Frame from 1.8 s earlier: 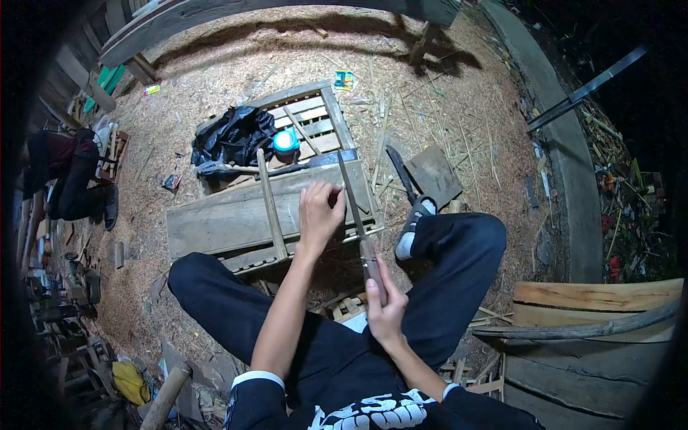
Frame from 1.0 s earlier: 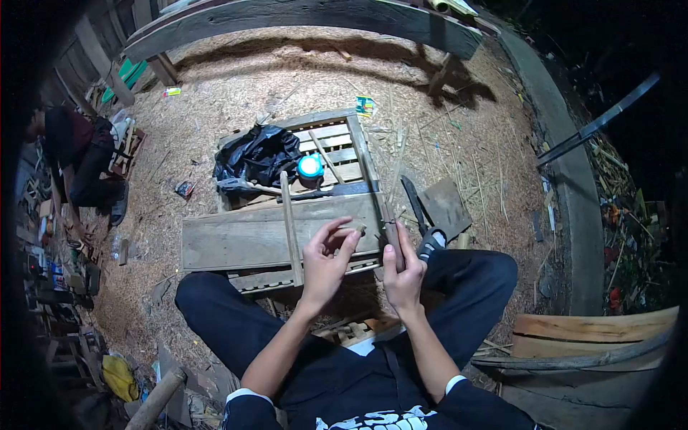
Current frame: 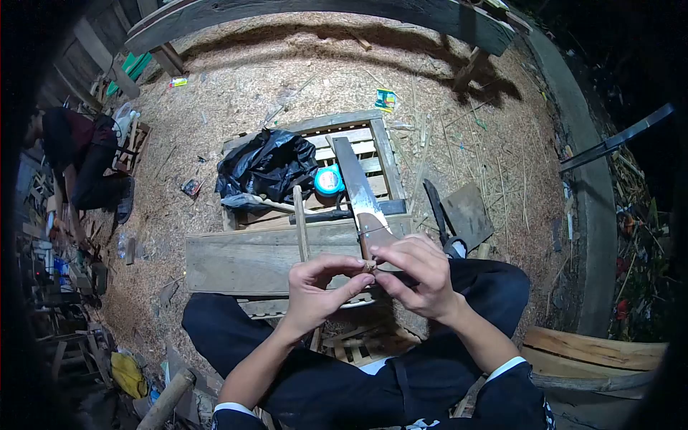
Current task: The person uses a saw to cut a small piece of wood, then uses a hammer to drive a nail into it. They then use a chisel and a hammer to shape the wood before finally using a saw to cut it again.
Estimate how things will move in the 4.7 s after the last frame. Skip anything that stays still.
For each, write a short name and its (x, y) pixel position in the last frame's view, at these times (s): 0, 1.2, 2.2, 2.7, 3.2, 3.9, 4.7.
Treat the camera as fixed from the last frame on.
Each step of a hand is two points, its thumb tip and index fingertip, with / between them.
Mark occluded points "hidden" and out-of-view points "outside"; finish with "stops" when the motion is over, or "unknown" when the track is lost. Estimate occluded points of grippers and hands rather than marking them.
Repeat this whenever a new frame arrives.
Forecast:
hand saw with brown handle: (363, 201) (364, 207) (451, 218) (438, 215) (445, 211) (421, 203) (439, 207)
wide grey wooden plank: (292, 256) (292, 256) (295, 255) (300, 242) (293, 236) (287, 237) (281, 243)
left hand: (363, 279)/(360, 260) (365, 262)/(365, 244) (396, 282)/(384, 256) (391, 262)/(374, 237) (378, 240)/(366, 223) (355, 253)/(363, 236) (372, 256)/(370, 246)
right hand: (377, 275)/(375, 249) (377, 253)/(378, 238) (424, 262)/(430, 247) (408, 258)/(415, 233) (438, 235)/(447, 215) (412, 242)/(402, 224) (427, 250)/(447, 222)

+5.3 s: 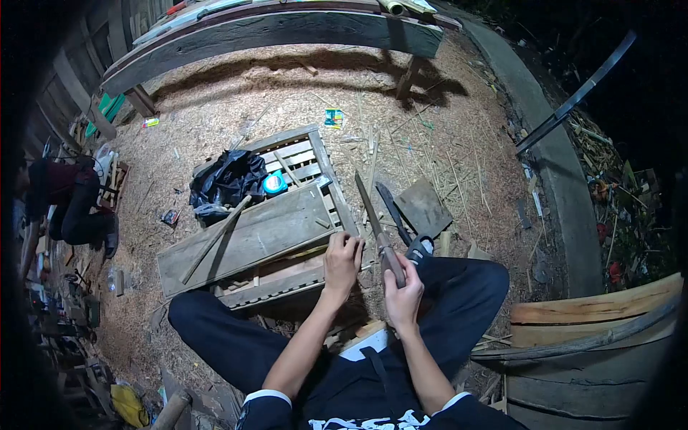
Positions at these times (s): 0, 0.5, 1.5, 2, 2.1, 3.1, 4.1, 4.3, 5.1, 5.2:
hand saw with brown handle: (378, 231) (369, 234) (369, 239) (368, 241) (370, 241) (374, 254) (377, 261) (372, 246) (370, 243) (375, 247)
right hand: (389, 268)/(397, 252) (380, 272)/(389, 260) (378, 273)/(385, 259) (377, 276)/(386, 260) (380, 277)/(387, 263) (388, 289)/(394, 274) (394, 300)/(398, 285) (384, 280)/(390, 267) stops

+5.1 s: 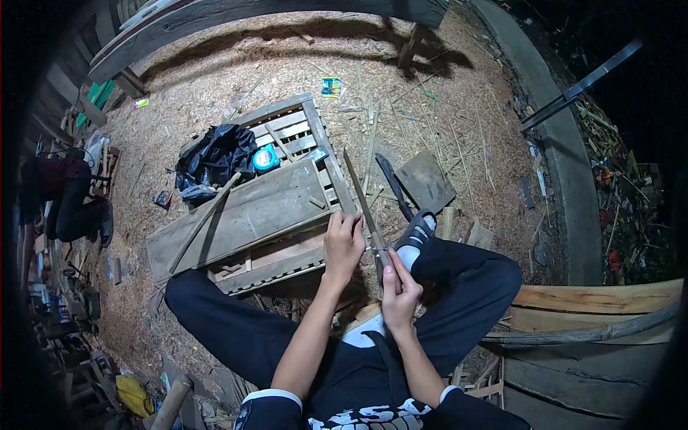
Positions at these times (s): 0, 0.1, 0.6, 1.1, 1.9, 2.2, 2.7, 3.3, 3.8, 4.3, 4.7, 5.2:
hand saw with brown handle: (370, 224) (374, 228) (371, 222) (379, 220) (369, 218) (372, 221) (374, 227) (374, 227) (391, 212) (373, 220) (370, 221) (375, 232)
right hand: (388, 266)/(392, 249) (389, 269)/(392, 254) (386, 260)/(386, 248) (396, 263)/(396, 251) (387, 261)/(388, 247) (391, 261)/(393, 246) (393, 267)/(392, 253) (393, 264)/(392, 253) (411, 253)/(407, 242) (394, 261)/(393, 249) (391, 261)/(390, 250) (394, 270)/(393, 256)

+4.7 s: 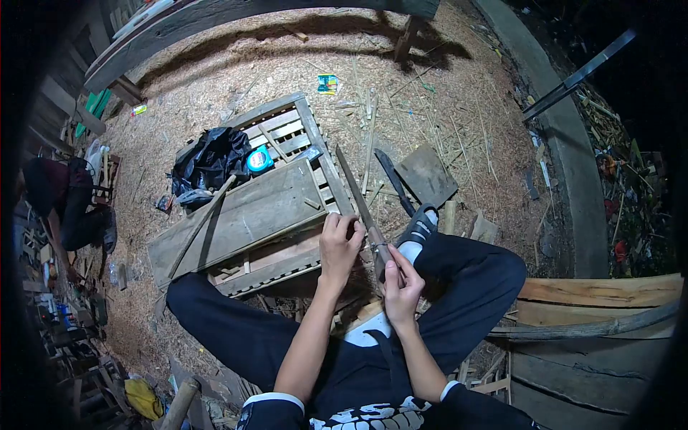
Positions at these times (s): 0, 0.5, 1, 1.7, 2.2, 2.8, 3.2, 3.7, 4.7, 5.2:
hand saw with brown handle: (367, 218) (371, 230) (369, 219) (372, 229) (354, 204) (283, 171) (279, 170) (290, 185) stops
small bamboo piece: (357, 219) (357, 218) (359, 217) (359, 218) (313, 225) (253, 207) (255, 202) (263, 175) hidden hidden
dark steel chisel with round head: (311, 154) (311, 154) (311, 154) (311, 154) (311, 154) (311, 154) (311, 154) (308, 160) (331, 167) (330, 169)
left hand: (358, 221)/(353, 216) (356, 221)/(356, 213) (356, 222)/(356, 216) (356, 219)/(355, 214) (310, 230)/(312, 220) (253, 214)/(254, 201) (254, 208)/(255, 196) (264, 184)/(260, 176) (268, 183)/(270, 171) (272, 184)/(273, 168)
right hand: (388, 260)/(387, 248) (392, 268)/(390, 254) (384, 260)/(384, 248) (393, 270)/(392, 257) (367, 238)/(369, 218) (290, 218)/(281, 195) (287, 219)/(279, 195) (319, 152)/(298, 137) (355, 152)/(343, 143) (350, 154)/(339, 147)

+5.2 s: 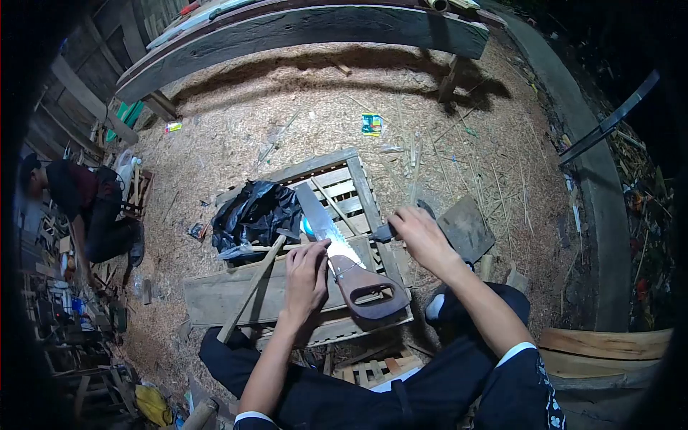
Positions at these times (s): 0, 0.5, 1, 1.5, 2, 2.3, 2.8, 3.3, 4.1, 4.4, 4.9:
hand saw with brown handle: (341, 253) (341, 253) (341, 253) (341, 253) (341, 238) (334, 224) stops
dark steel chisel with round head: (380, 234) (376, 235) (413, 215) (375, 277) (382, 251) (369, 256) (391, 296) (389, 304) (383, 304) (382, 301) (367, 301)
left hand: (324, 257)/(327, 240) (326, 256)/(329, 240) (331, 256)/(335, 241) (324, 294)/(323, 280) (328, 318)/(329, 311) (326, 306)/(324, 299) (351, 327)/(347, 323) (353, 331)/(346, 325) (357, 335)/(348, 323) (355, 335)/(346, 323) (348, 335)/(347, 323)
right hand: (405, 229)/(395, 221) (391, 236)/(374, 226) (430, 215)/(411, 205) (371, 328)/(383, 274) (376, 298)/(390, 254) (374, 281)/(380, 262) (372, 312)/(385, 299) (368, 314)/(385, 305) (359, 314)/(375, 306) (357, 312)/(374, 303) (347, 315)/(360, 308)

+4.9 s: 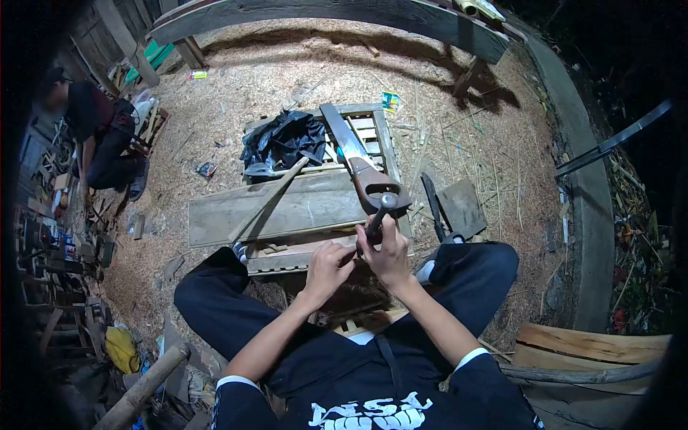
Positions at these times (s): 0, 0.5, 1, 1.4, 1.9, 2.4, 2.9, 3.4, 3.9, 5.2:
long bamboo stick: (269, 199) (269, 199) (269, 199) (269, 199) (269, 199) (269, 199) (269, 199) (283, 199) (379, 190) (393, 196)
dark steel chisel with round head: (377, 221) (375, 224) (378, 217) (377, 217) (360, 222) (356, 224) (359, 226) (364, 191) (419, 190) (423, 195)
left hand: (352, 259)/(353, 246) (351, 257)/(351, 243) (367, 241)/(367, 217) (371, 229)/(373, 208) (350, 237)/(357, 216) (348, 237)/(351, 216) (335, 236)/(331, 214) (272, 224)/(263, 218) (364, 219)/(355, 211) (390, 250)/(396, 216)
right hand: (361, 225)/(376, 214) (358, 228)/(375, 220) (369, 231)/(376, 209) (378, 234)/(379, 206) (388, 239)/(388, 217) (367, 251)/(371, 225) (356, 236)/(354, 223) (361, 204)/(366, 187) (418, 206)/(420, 184) (426, 218)/(429, 191)

